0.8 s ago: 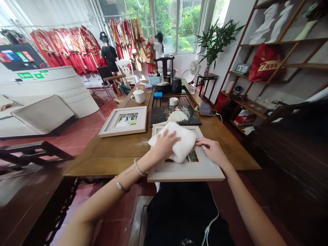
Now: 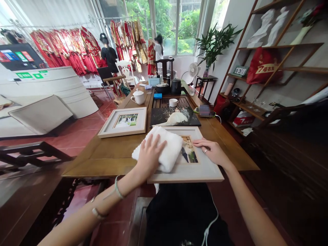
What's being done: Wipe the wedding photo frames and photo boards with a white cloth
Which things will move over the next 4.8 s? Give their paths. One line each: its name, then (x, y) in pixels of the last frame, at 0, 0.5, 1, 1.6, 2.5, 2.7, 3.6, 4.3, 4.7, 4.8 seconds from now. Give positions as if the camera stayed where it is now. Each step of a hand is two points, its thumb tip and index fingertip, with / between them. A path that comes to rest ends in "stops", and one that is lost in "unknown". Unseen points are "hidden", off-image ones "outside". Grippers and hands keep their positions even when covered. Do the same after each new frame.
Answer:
folded white cloth: (161, 148) (184, 131) (185, 153) (164, 178) (161, 137) (162, 152) (172, 134) (185, 167) (192, 166) (187, 162)
left hand: (156, 157)/(166, 142) (178, 134)/(190, 129) (177, 161)/(190, 154) (153, 190)/(172, 169) (154, 145)/(162, 134) (150, 164)/(162, 148) (171, 140)/(177, 127) (171, 173)/(191, 164) (182, 174)/(192, 158) (179, 169)/(187, 153)

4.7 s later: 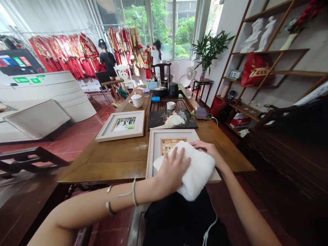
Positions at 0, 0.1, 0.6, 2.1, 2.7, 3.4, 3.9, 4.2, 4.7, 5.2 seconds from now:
folded white cloth: (189, 169) (184, 164) (178, 140) (162, 178) (160, 135) (161, 182) (163, 152) (175, 139) (182, 132) (181, 149)
left hand: (179, 176)/(189, 160) (176, 171)/(184, 156) (174, 142)/(180, 134) (145, 191)/(166, 169) (157, 141)/(162, 132) (141, 199)/(163, 174) (159, 161)/(167, 148) (172, 143)/(179, 135) (180, 136)/(189, 130) (176, 154)/(185, 149)

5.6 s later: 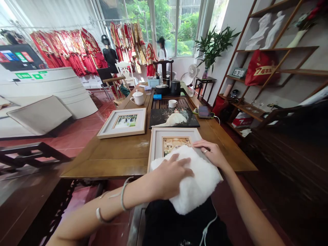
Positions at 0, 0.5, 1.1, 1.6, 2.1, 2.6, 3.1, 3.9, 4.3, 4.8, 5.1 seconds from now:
folded white cloth: (189, 177) (162, 148) (163, 139) (164, 183) (165, 142) (169, 135) (183, 176) (164, 154) (176, 135) (183, 134) (184, 152)
left hand: (175, 184)/(194, 178) (157, 156)/(165, 144) (156, 145)/(164, 139) (145, 192)/(167, 178) (160, 148)/(170, 137) (165, 144)/(174, 132) (166, 186)/(188, 171) (154, 164)/(168, 151) (169, 140)/(180, 130) (179, 138)/(188, 134) (173, 161)/(188, 153)

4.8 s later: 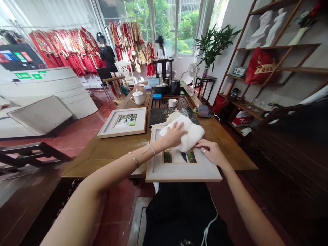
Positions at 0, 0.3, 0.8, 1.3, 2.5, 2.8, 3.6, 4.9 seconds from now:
folded white cloth: (183, 133) (185, 152) (181, 175) (162, 158) (163, 179) (165, 181) (166, 134) (170, 143)
left hand: (179, 137)/(188, 133) (173, 160)/(188, 152) (162, 184)/(186, 174) (152, 170)/(164, 153) (149, 190)/(164, 172) (146, 193)/(164, 172) (160, 141)/(168, 131) (165, 147)/(171, 138)

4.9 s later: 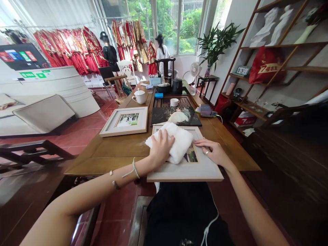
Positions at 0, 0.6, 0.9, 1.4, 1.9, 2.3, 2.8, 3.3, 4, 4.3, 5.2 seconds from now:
folded white cloth: (172, 142) (182, 132) (181, 143) (176, 157) (182, 132) (182, 137) (198, 170) (166, 184) (162, 132) (161, 130) (162, 171)
left hand: (167, 147)/(173, 138) (177, 138)/(184, 132) (171, 149)/(182, 143) (167, 163)/(174, 153) (180, 135)/(184, 129) (174, 145)/(187, 136) (184, 180)/(202, 173) (138, 195)/(169, 178) (154, 138)/(163, 127) (153, 137)/(162, 130) (148, 185)/(163, 165)

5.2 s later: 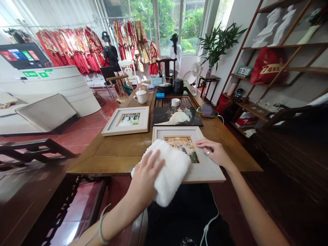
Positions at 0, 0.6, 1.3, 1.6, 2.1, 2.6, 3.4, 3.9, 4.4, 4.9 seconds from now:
folded white cloth: (164, 171) (164, 129) (173, 164) (173, 185) (170, 149) (173, 133) (184, 148) (179, 170) (171, 155) (172, 142)
left hand: (150, 184)/(164, 165) (157, 134)/(166, 124) (162, 184)/(176, 162) (163, 197)/(177, 177) (165, 153)/(171, 141) (169, 136)/(177, 126) (170, 153)/(187, 150) (156, 176)/(183, 174) (156, 158)/(174, 153) (162, 143)/(174, 140)

